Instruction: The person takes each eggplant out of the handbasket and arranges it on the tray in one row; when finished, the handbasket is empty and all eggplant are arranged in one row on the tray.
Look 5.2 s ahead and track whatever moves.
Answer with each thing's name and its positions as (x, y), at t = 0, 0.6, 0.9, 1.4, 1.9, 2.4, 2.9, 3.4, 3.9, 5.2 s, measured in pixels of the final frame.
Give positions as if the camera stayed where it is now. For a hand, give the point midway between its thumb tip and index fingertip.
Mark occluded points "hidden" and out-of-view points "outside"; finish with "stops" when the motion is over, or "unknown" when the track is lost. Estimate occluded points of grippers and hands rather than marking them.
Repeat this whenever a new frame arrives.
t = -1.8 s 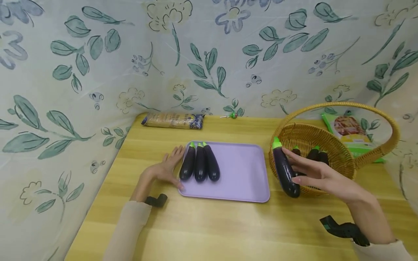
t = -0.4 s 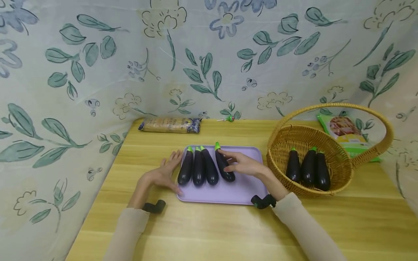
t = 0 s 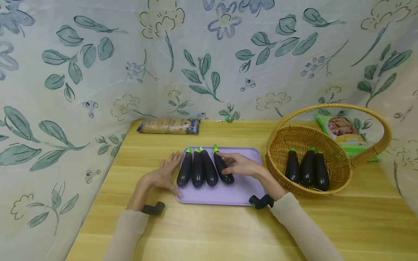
dark purple eggplant: (293, 167) (293, 167) (293, 167) (293, 167) (293, 167) (293, 167) (293, 167) (290, 165) stops
right hand: (222, 163) (222, 164) (223, 163) (227, 163) (267, 159) (303, 148) (304, 153) (295, 154) (289, 153) (285, 159)

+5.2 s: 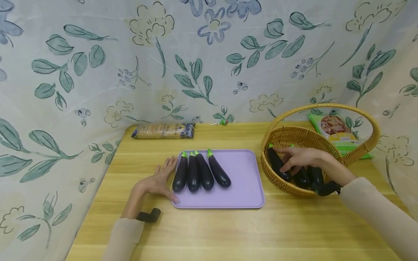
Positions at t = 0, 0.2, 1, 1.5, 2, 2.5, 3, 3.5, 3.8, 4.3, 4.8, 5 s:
dark purple eggplant: (278, 164) (279, 163) (295, 159) (262, 173) (234, 169) (232, 165) (229, 171) stops
right hand: (279, 159) (282, 157) (301, 152) (269, 167) (238, 166) (234, 163) (231, 169) stops

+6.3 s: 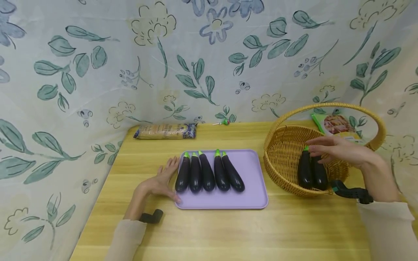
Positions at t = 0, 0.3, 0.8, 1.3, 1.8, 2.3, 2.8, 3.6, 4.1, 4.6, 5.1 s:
dark purple eggplant: (304, 168) (304, 168) (296, 166) (285, 167) (285, 167) (285, 168) (288, 169) (296, 160) (286, 174) (248, 174) (244, 170)
right hand: (313, 145) (315, 147) (303, 153) (293, 161) (286, 163) (283, 162) (286, 161) (296, 150) (285, 161) (247, 164) (244, 161)

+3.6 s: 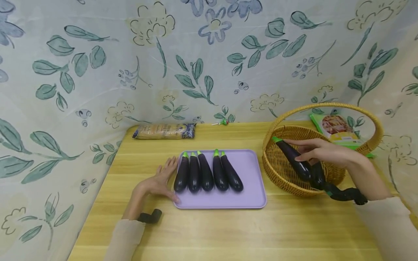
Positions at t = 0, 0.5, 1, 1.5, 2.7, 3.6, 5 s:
dark purple eggplant: (294, 159) (285, 173) (247, 173) (243, 170) stops
right hand: (294, 149) (283, 160) (245, 164) (243, 160) (240, 163) (277, 146) (312, 160)

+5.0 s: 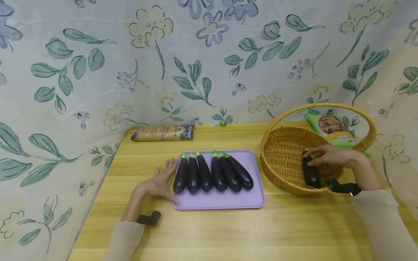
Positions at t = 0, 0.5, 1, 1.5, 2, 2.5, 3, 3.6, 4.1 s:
dark purple eggplant: (311, 169) (298, 164) (292, 161) (292, 162) (292, 159) (302, 156) (292, 166) (250, 165) hidden
right hand: (309, 159) (295, 159) (291, 156) (291, 159) (290, 156) (303, 152) (293, 161) (252, 161) unknown

